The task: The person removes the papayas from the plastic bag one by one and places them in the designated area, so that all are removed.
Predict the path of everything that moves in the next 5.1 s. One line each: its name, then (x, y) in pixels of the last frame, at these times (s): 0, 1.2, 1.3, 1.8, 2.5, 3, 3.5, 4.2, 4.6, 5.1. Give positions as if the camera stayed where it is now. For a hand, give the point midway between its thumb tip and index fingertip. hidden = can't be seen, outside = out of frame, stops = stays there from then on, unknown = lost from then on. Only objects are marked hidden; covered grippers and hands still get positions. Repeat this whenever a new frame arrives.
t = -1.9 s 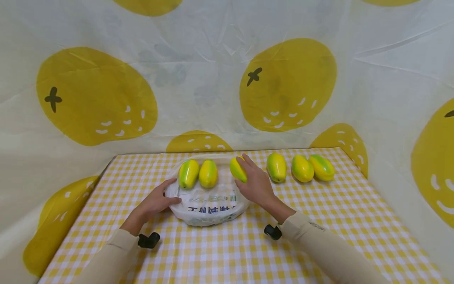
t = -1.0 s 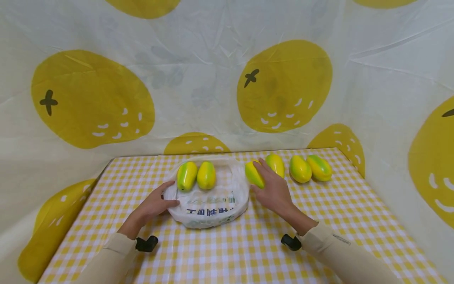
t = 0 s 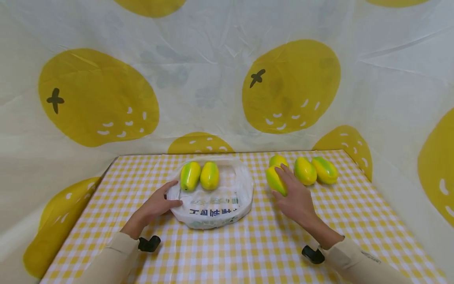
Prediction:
yellow-green papaya: (277, 181) (292, 180) (293, 180) (300, 180) (314, 177) (321, 177) (328, 178) (335, 180) (340, 182) (343, 183)
right hand: (279, 180) (294, 180) (295, 180) (302, 179) (316, 177) (325, 176) (332, 176) (341, 179) (345, 179) (349, 181)

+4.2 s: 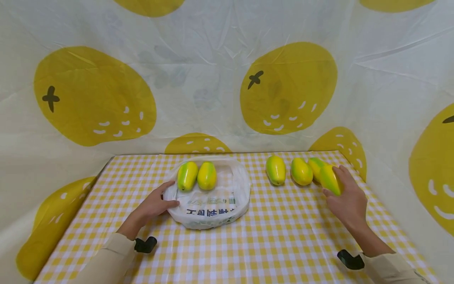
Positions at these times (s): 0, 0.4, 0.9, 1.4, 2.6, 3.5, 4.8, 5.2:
yellow-green papaya: (331, 181) (335, 183) (339, 184) (340, 188) (337, 195) (335, 196) stops
right hand: (337, 179) (341, 179) (345, 181) (346, 185) (344, 192) (341, 194) stops

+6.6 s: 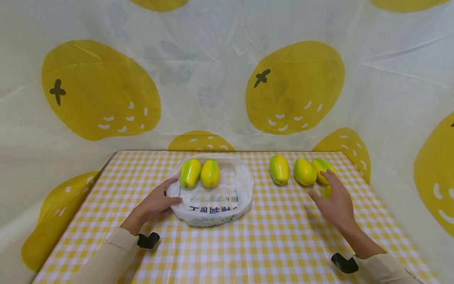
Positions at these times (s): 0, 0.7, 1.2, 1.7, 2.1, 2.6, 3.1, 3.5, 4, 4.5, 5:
right hand: (321, 183) (302, 180) (292, 179) (283, 179) (274, 178) (265, 177) (252, 178) (244, 179) (236, 180) (225, 180) (217, 177)

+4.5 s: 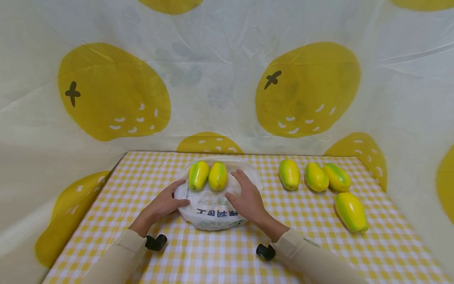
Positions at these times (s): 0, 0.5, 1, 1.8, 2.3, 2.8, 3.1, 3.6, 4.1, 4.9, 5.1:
yellow-green papaya: (218, 177) (218, 177) (218, 177) (217, 175) (217, 175) (221, 177) (223, 178) (230, 178) (236, 180) (248, 182) (250, 183)
right hand: (233, 183) (225, 180) (219, 174) (217, 171) (218, 174) (221, 176) (222, 176) (230, 176) (237, 178) (248, 182) (250, 182)

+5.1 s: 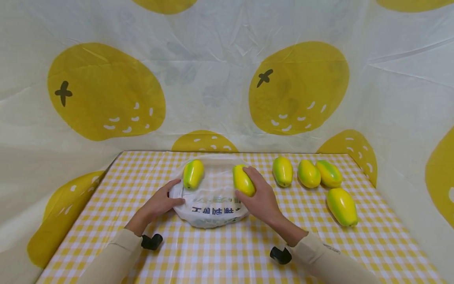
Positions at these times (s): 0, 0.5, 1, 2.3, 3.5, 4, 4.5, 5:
yellow-green papaya: (245, 181) (251, 180) (260, 179) (283, 178) (319, 177) (326, 179) (328, 182) (328, 187)
right hand: (245, 180) (252, 179) (260, 178) (285, 177) (318, 176) (327, 177) (330, 181) (330, 186)

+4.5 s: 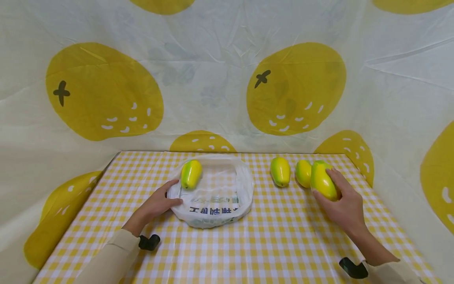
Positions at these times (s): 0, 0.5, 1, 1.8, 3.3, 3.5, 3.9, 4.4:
yellow-green papaya: (325, 182) (325, 187) (324, 191) (322, 194) (316, 200) stops
right hand: (327, 181) (327, 186) (327, 188) (325, 191) (319, 196) stops

